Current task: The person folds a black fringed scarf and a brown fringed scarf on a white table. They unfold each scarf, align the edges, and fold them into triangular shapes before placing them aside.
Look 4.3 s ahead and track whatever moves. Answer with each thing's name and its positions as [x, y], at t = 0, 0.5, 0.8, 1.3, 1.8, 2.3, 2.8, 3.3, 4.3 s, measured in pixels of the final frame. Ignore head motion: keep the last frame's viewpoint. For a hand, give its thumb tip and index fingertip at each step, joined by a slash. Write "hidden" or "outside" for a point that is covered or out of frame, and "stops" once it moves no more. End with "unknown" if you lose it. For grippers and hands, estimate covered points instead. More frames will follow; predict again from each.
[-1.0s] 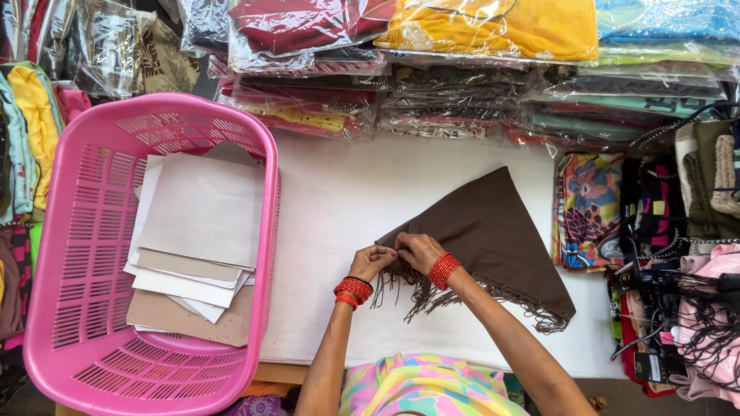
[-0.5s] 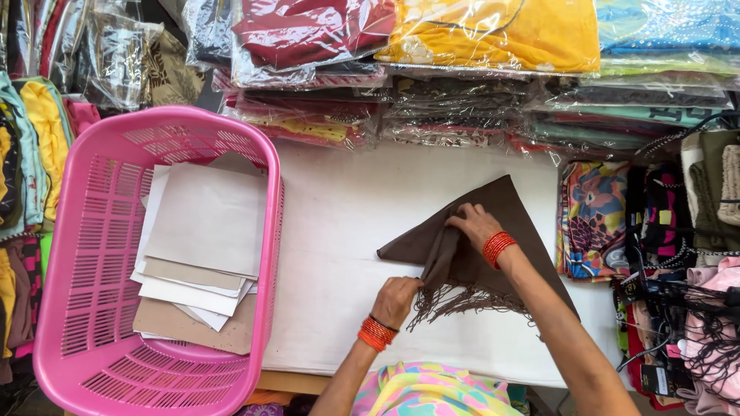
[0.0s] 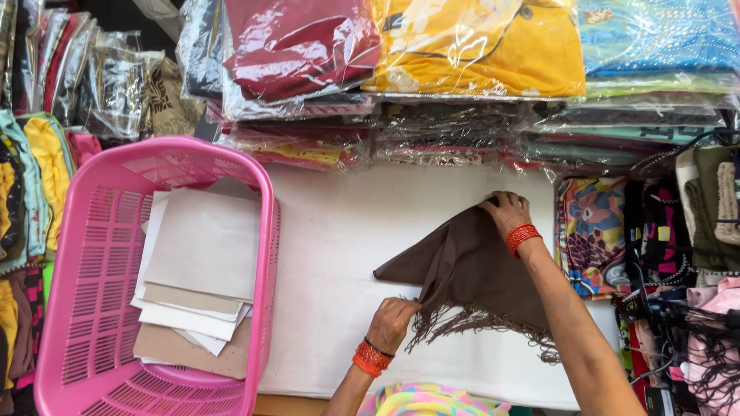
brown fringed scarf: [480, 275] [489, 278] [491, 278] [488, 276] [492, 277] [510, 272] [500, 318] [479, 411] [414, 316]
left hand: [406, 311]/[416, 305] [426, 334]/[434, 326] [423, 342]/[433, 333] [381, 284]/[387, 278] [385, 273]/[387, 268] [384, 286]/[388, 283] [344, 312]/[345, 307] [283, 373]/[280, 361] [394, 199]/[393, 191]
right hand: [498, 214]/[479, 203] [519, 208]/[507, 204] [532, 211]/[522, 210] [536, 204]/[523, 198] [524, 213]/[525, 205] [590, 203]/[581, 199] [678, 287]/[690, 271] [690, 395]/[706, 393] [487, 372]/[486, 354]

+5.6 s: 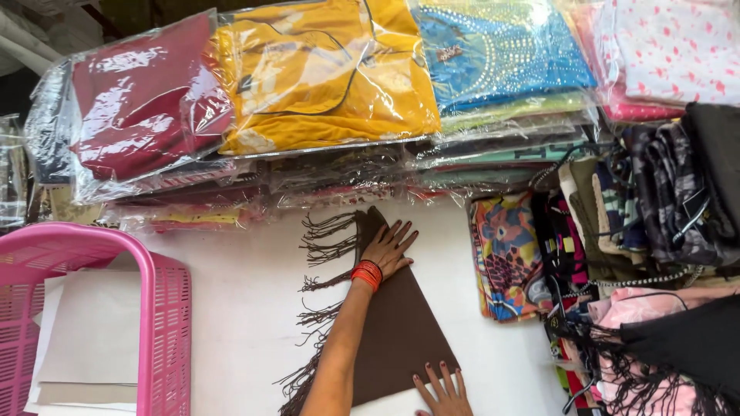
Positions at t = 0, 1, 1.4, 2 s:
left hand: [411, 261]/[412, 231] [362, 232]/[368, 224] [373, 222]/[377, 216] [400, 254]/[395, 233]
right hand: [414, 403]/[414, 371] [423, 367]/[421, 337] [422, 366]/[420, 336] [387, 344]/[390, 308]

